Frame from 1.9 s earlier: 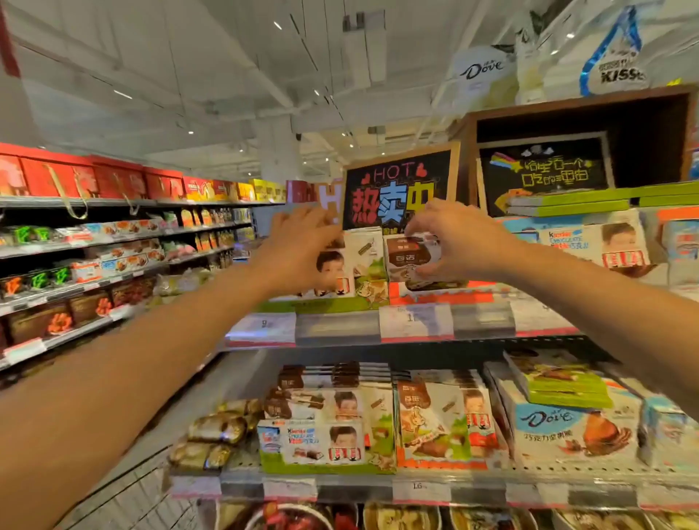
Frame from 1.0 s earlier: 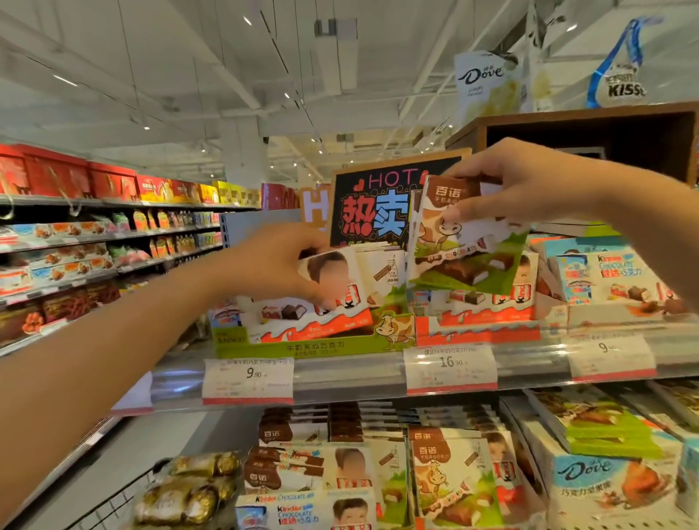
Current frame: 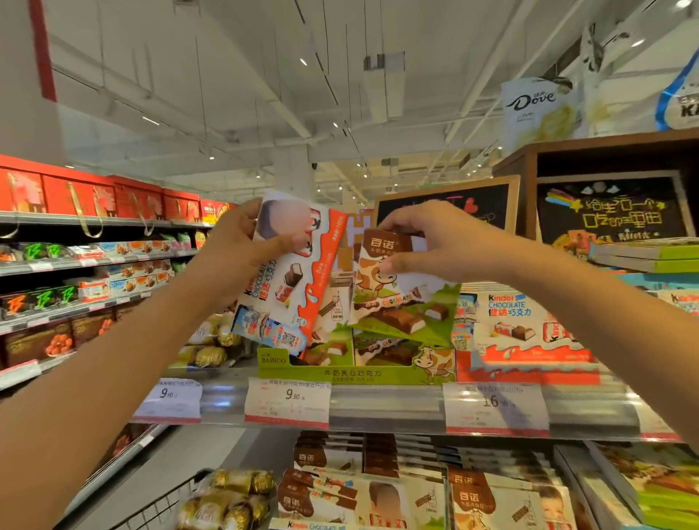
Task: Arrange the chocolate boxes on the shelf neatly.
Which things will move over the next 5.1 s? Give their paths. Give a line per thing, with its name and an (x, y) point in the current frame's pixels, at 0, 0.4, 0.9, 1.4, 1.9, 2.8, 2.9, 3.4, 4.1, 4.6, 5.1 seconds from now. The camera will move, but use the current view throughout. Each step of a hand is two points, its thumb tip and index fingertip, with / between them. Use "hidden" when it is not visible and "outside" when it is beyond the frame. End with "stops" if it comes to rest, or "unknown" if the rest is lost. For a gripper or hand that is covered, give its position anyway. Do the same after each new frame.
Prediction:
white and red Kinder chocolate box: (288, 273) (282, 256) (291, 327) (301, 345) (422, 318) (533, 315) (532, 332) stops
green and white cow chocolate boxes: (404, 286) (399, 288) (395, 304) (404, 323) stops
white and red Kinder chocolate box: hidden hidden hidden hidden hidden hidden hidden hidden (383, 277) (475, 227) (574, 263)
left hand: (307, 235)/(302, 212) (310, 224)/(317, 203) (336, 316)/(354, 278) (355, 333)/(363, 295) (439, 307)/(419, 254) (412, 317)/(429, 280) (407, 320)/(422, 281) (378, 323)/(366, 293) (368, 319)/(359, 251) (386, 314)/(387, 225) (492, 248)/(484, 231)
right hand: (373, 269)/(367, 242) (366, 272)/(359, 245) (364, 287)/(354, 250) (370, 290)/(365, 279) (436, 272)/(409, 231) (561, 305)/(573, 276) (559, 322)/(565, 294) (404, 265)/(397, 276) (390, 250)/(395, 257) (524, 178)/(521, 188) (643, 213)/(626, 228)

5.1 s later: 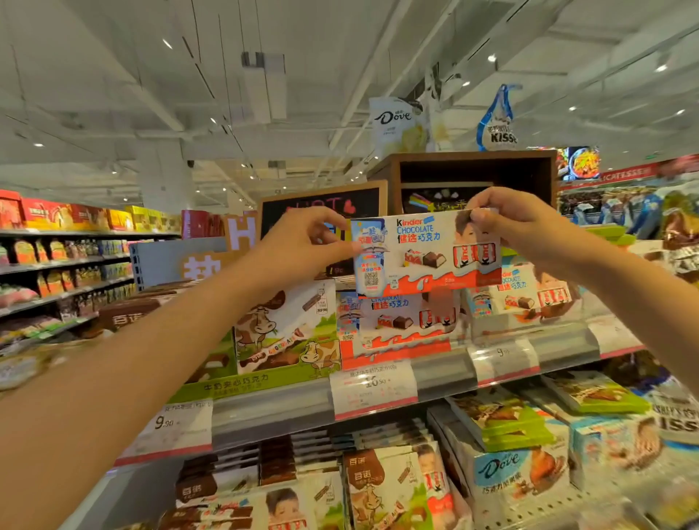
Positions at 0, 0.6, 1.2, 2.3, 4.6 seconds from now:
white and red Kinder chocolate box: (427, 252) (399, 295) (393, 316) (404, 319) (404, 319)
green and white cow chocolate boxes: (590, 233) (590, 233) (590, 233) (573, 239) (90, 436)
green and white cow chocolate boxes: (577, 237) (577, 237) (577, 237) (592, 236) (190, 231)
left hand: (364, 243)/(357, 228) (357, 274)/(345, 270) (362, 302)/(382, 283) (511, 265)/(481, 237) (135, 450)/(187, 298)
right hand: (468, 211)/(459, 223) (444, 261)/(440, 265) (440, 283)/(422, 270) (622, 254)/(591, 246) (235, 282)/(172, 163)

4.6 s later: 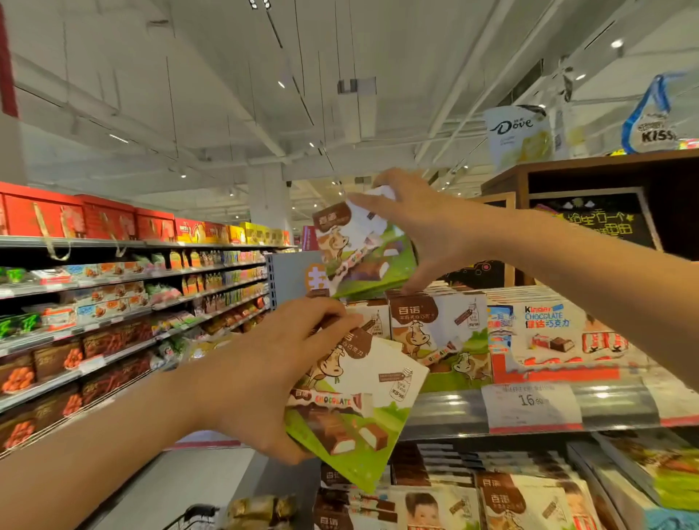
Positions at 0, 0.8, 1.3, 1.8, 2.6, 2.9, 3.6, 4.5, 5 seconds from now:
green and white cow chocolate boxes: (355, 404) (350, 394) (357, 388) (365, 370) (432, 249) (492, 221) (446, 262) (452, 258) (441, 261)
green and white cow chocolate boxes: (364, 246) (343, 272) (341, 267) (351, 287) hidden hidden hidden hidden hidden
left hand: (324, 427)/(366, 303) (320, 443)/(354, 306) (339, 396)/(362, 336) (350, 406)/(363, 365) (429, 334)/(366, 214) (434, 329)/(401, 308) (431, 317)/(396, 301) (415, 307)/(380, 213) (420, 313)/(379, 214)
right hand: (395, 291)/(348, 189) (348, 267)/(307, 238) (368, 273)/(360, 232) (362, 274)/(367, 281) (424, 234)/(404, 206) (475, 208)/(456, 174) (432, 257)/(423, 228) (441, 246)/(445, 219) (446, 225)/(438, 213)

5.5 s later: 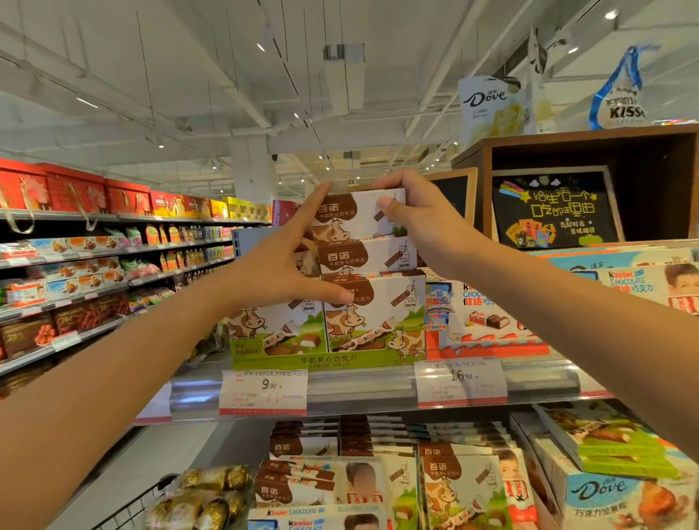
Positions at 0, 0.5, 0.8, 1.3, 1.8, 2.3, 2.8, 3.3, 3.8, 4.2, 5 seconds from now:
green and white cow chocolate boxes: (364, 235) (368, 251) (371, 256) (348, 258) (324, 261) stops
white and red Kinder chocolate box: (639, 290) (639, 290) (639, 290) (639, 290) (639, 290) (647, 293) (682, 204) (571, 227) (518, 267) (510, 296) (502, 298)
white and red Kinder chocolate box: hidden hidden outside outside outside outside outside outside (638, 186) (605, 188) (499, 192)
left hand: (352, 292)/(334, 180) (354, 291)/(364, 219) (362, 294)/(377, 233) (514, 260)/(481, 217) (650, 284)/(639, 264) (655, 300)/(635, 272) (693, 207)/(670, 181) (578, 220)/(572, 195) (519, 266)/(514, 246) (513, 299)/(504, 276) (525, 315)/(506, 281)
right hand: (380, 196)/(373, 187) (386, 229)/(391, 236) (392, 254)/(392, 240) (523, 234)/(508, 226) outside outside outside outside (651, 156)/(651, 140) (612, 159)/(614, 143) (514, 159)/(523, 151)

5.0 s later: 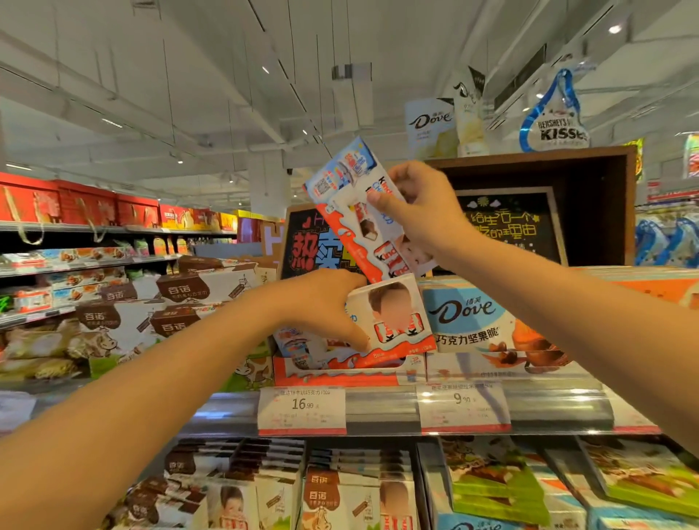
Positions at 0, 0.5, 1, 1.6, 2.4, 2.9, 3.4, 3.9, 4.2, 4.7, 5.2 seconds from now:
white and red Kinder chocolate box: (355, 326) (358, 327) (356, 327) (353, 327) (352, 326) (351, 326) (349, 328) (380, 331) stops
white and red Kinder chocolate box: (371, 219) (360, 218) (349, 221) (340, 253) (336, 284) (348, 280) (334, 294) hidden hidden hidden hidden
blue and white Dove box: (497, 326) (497, 326) (497, 326) (497, 326) (497, 326) (497, 326) (497, 326) (497, 326) (497, 326) (498, 319) (485, 226)
orange and white Dove box: (661, 301) (661, 301) (661, 301) (661, 301) (661, 301) (661, 301) (661, 301) (661, 301) (661, 301) (687, 318) outside
left hand: (375, 345)/(369, 308) (349, 323)/(337, 292) (309, 343)/(324, 303) (303, 336)/(316, 310) (313, 313)/(320, 249) (314, 314)/(313, 265) (319, 318)/(305, 293) (445, 295)/(427, 258) (515, 312)/(497, 284) (513, 319)/(479, 291) (493, 226)/(475, 204)
right hand: (369, 188)/(382, 180) (360, 191)/(374, 182) (353, 201)/(356, 190) (366, 281)/(346, 249) (355, 300)/(335, 287) (366, 271)/(343, 264) (351, 283)/(338, 285) (501, 232)/(488, 233) (593, 271)/(589, 275) (654, 316)/(637, 284) (654, 244)/(642, 214)

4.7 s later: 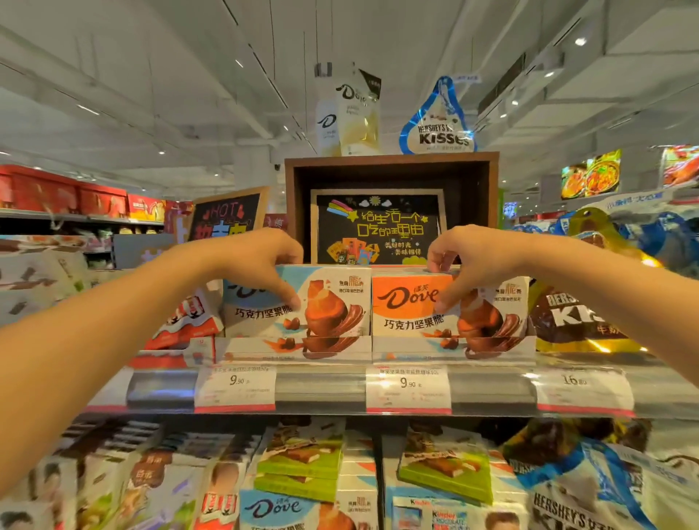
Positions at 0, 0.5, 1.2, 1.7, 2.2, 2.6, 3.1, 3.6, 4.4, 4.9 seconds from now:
blue and white Dove box: (297, 308) (277, 220) (261, 201) (305, 199) (438, 239) (447, 288) (450, 317) stops
orange and white Dove box: (451, 311) (442, 250) (296, 295) (301, 315) stops
blue and white Dove box: hidden hidden hidden hidden hidden hidden hidden hidden (406, 167) (459, 168)
left hand: (305, 309)/(290, 282) (284, 220)/(271, 199) (266, 201)/(257, 177) (303, 201)/(300, 173) (343, 272)/(330, 230) (330, 313)/(330, 272) (326, 312)/(327, 281) (325, 308)/(326, 281) (393, 244)/(391, 254) (428, 267)/(428, 269)
right hand: (428, 309)/(431, 280) (414, 241)/(414, 214) (268, 285)/(281, 262) (318, 176)/(332, 90) (463, 198)/(447, 184) (472, 258)/(459, 245) (431, 277)/(450, 277) (333, 268)/(335, 277) (454, 143)/(450, 161) (516, 144)/(511, 158)

